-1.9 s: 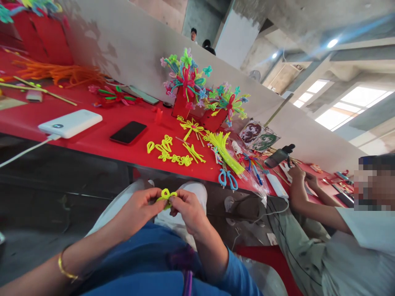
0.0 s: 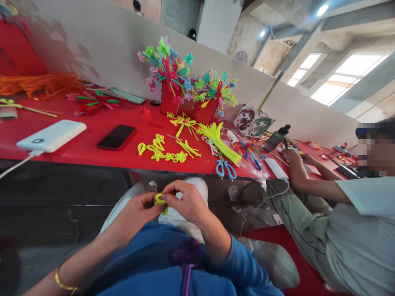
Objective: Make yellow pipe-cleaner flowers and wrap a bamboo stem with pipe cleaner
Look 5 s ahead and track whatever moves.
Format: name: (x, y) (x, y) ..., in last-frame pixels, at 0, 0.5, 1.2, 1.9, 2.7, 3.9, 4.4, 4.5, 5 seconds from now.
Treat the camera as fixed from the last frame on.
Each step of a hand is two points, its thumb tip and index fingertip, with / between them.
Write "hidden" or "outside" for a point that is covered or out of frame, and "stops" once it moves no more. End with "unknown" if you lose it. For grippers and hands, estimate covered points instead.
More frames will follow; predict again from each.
yellow pipe-cleaner flower: (161, 202) (162, 201) (157, 194) (165, 190) (165, 193) (161, 192) (167, 191) (165, 195) (166, 196)
left hand: (170, 207)/(165, 208) (170, 203)/(164, 207) (163, 194)/(163, 193) (162, 195)/(163, 194) (163, 199)/(163, 199) (161, 196)/(161, 197) (158, 188)/(164, 197) (165, 194)/(165, 197) (167, 201)/(163, 200)
right hand: (162, 196)/(161, 200) (166, 192)/(168, 195) (166, 198)/(167, 200) (169, 190)/(172, 193) (164, 196)/(165, 198) (162, 200)/(164, 202) (177, 190)/(168, 191) (176, 192)/(168, 191) (168, 198)/(169, 199)

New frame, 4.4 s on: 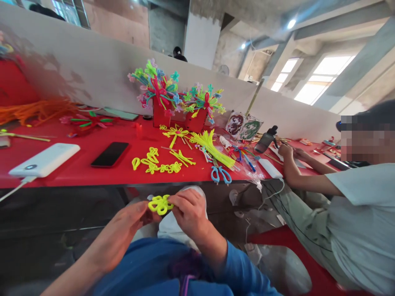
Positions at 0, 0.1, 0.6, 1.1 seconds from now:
yellow pipe-cleaner flower: (160, 204) (159, 208) (160, 208) (161, 213)
left hand: (150, 202)/(158, 210) (158, 207)/(159, 210) (161, 214)/(158, 214) (158, 210)/(160, 219)
right hand: (171, 202)/(162, 204) (170, 204)/(162, 204) (162, 211)/(164, 212) (172, 209)/(162, 212)

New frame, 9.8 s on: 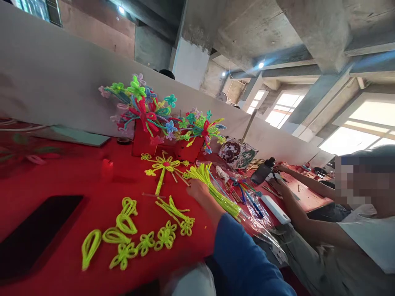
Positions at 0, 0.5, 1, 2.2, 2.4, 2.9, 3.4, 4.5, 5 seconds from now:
bamboo stick: (184, 180) (166, 250) outside outside outside outside outside outside outside
right hand: (188, 189)/(188, 187) (182, 279)/(176, 285) outside outside outside outside outside outside outside

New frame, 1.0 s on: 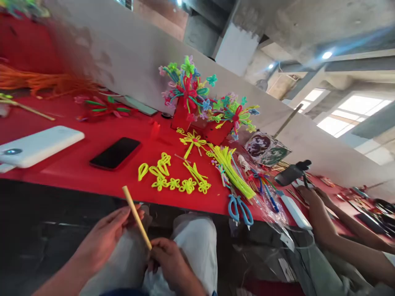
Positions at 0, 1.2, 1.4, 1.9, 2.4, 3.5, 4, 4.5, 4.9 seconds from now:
bamboo stick: (139, 224) (147, 240) (144, 240) (142, 241) (139, 240) (160, 239) (162, 247) (175, 236) (175, 238)
left hand: (130, 206)/(135, 209) (138, 228)/(147, 221) (138, 225)/(146, 218) (138, 219)/(144, 216) (138, 212)/(141, 213) (153, 227)/(151, 236) unknown
right hand: (149, 245)/(148, 254) (150, 265)/(148, 263) (146, 268)/(145, 265) (141, 275)/(136, 272) (135, 281)/(129, 276) (157, 235)/(155, 241) (160, 233)/(156, 237) (178, 227)/(170, 227) (177, 231)/(168, 232)

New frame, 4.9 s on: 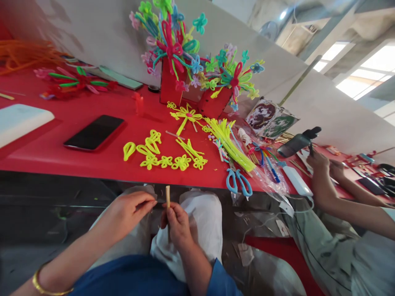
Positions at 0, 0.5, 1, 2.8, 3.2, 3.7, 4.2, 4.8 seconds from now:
bamboo stick: (169, 213) (161, 214) (158, 212) (176, 207) (172, 213) (169, 211) (169, 206) (167, 206)
left hand: (157, 202)/(156, 207) (156, 196)/(157, 197) (151, 196)/(153, 198) (144, 202)/(145, 203) (113, 162)/(117, 167) (106, 127)/(94, 117) (115, 130)/(102, 117) (116, 123)/(104, 109)
right hand: (169, 207)/(162, 208) (158, 214)/(155, 216) (155, 216)/(154, 219) (182, 200)/(174, 201) (176, 204)/(167, 206) (173, 206)/(164, 208) (170, 207)/(160, 209) (168, 208)/(158, 210)

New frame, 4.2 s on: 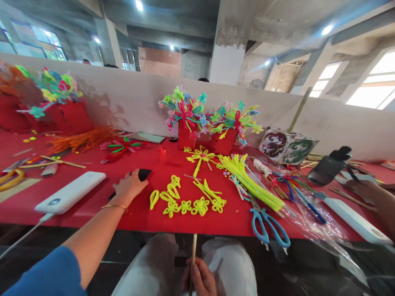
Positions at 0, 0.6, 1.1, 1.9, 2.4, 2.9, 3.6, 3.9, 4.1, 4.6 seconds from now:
bamboo stick: (193, 261) (192, 261) (181, 273) (169, 268) (180, 267) (180, 268) (179, 267) (179, 269) (178, 271) (178, 274)
left hand: (147, 180)/(139, 170) (149, 175)/(141, 165) (176, 267)/(181, 264) (158, 243)/(162, 240) (170, 241)/(171, 238) (172, 239)/(174, 236) (170, 237)/(172, 237) (173, 238)/(174, 238) (176, 241)/(177, 242) (176, 241)/(175, 246)
right hand: (195, 263)/(185, 265) (193, 264)/(182, 267) (182, 275)/(172, 283) (176, 285)/(169, 291) (180, 278)/(181, 279) (180, 281)/(181, 283) (176, 279)/(181, 282) (178, 280)/(180, 283) (179, 282)/(179, 284) (179, 286)/(178, 288)

